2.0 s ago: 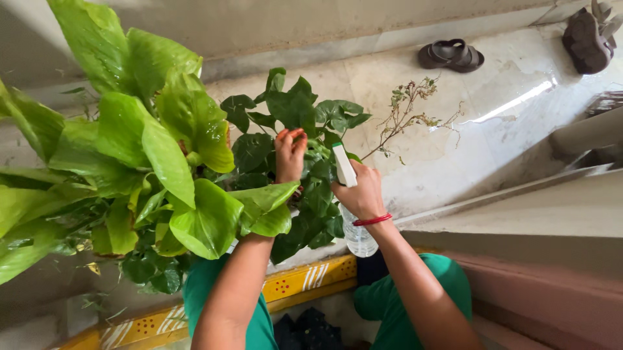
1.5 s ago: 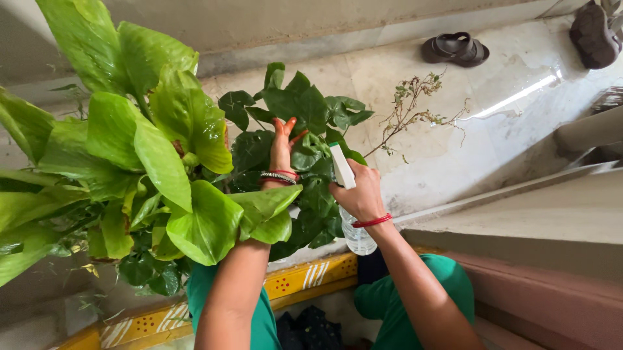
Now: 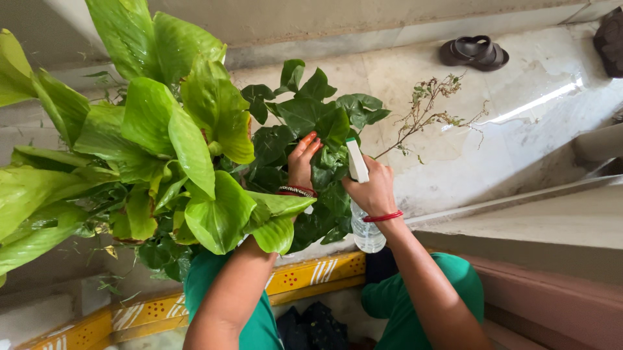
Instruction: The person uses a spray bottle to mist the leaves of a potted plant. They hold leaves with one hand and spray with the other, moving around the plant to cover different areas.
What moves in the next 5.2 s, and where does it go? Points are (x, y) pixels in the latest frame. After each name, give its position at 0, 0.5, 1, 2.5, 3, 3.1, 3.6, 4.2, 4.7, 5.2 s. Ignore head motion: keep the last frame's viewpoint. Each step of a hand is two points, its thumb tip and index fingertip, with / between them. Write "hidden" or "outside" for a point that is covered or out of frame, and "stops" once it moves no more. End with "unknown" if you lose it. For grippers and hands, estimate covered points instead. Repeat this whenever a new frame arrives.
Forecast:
clear spray bottle with white and green nozzle: (363, 202) (365, 206) (365, 219) (356, 244) (368, 239) (369, 239) (369, 240) (369, 242) (367, 245) (364, 244)
left hand: (315, 141)/(316, 132) (320, 149)/(315, 136) (314, 158)/(309, 144) (312, 178)/(290, 153) (314, 174)/(308, 153) (324, 173)/(323, 159) (337, 175)/(339, 161) (326, 172)/(318, 154) (317, 177)/(322, 164) (327, 174)/(312, 156)
right hand: (346, 175)/(353, 169) (348, 180)/(354, 173) (340, 191)/(345, 184) (330, 225)/(335, 210) (348, 217)/(354, 208) (350, 218)/(357, 208) (351, 215)/(358, 208) (351, 215)/(356, 210) (344, 220)/(347, 207) (342, 222)/(344, 209)

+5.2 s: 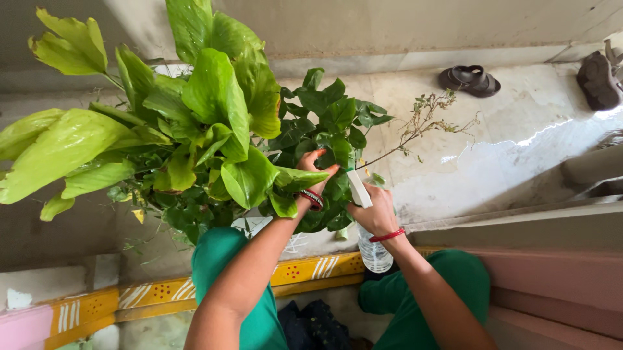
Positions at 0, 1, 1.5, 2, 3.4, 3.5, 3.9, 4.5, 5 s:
clear spray bottle with white and green nozzle: (368, 225) (369, 224) (373, 231) (376, 239) (366, 246) (365, 250) (358, 261) stops
left hand: (337, 167)/(324, 151) (324, 156)/(317, 150) (332, 171)/(325, 170) (344, 170)/(333, 172) (322, 174)/(311, 157) (317, 175)/(308, 160) (316, 217)/(297, 171) (318, 192)/(311, 167) (318, 195)/(311, 168)
right hand: (350, 204)/(352, 193) (350, 205)/(355, 194) (354, 210)/(357, 193) (357, 213)/(361, 202) (345, 227)/(350, 214) (340, 231)/(347, 220) (337, 244)/(340, 231) (336, 243)/(339, 231) (337, 241)/(339, 225)

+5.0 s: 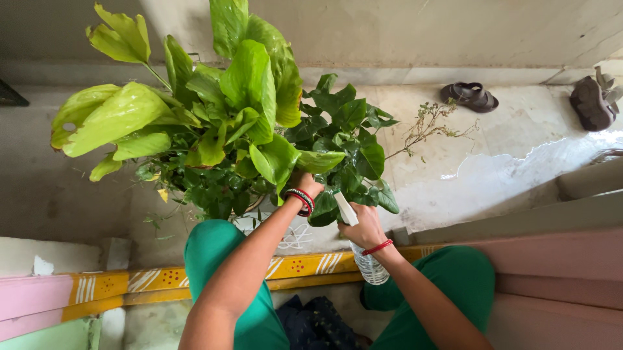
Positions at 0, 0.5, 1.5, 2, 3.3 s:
clear spray bottle with white and green nozzle: (358, 241) (361, 236) (367, 224) (366, 224) (368, 248)
left hand: (322, 188)/(316, 164) (326, 192)/(318, 167) (331, 184)/(320, 162) (331, 184)/(320, 162) (344, 193)/(341, 188)
right hand: (340, 223)/(342, 210) (341, 218)/(348, 210) (352, 205)/(355, 192) (350, 206)/(355, 195) (358, 223)/(362, 218)

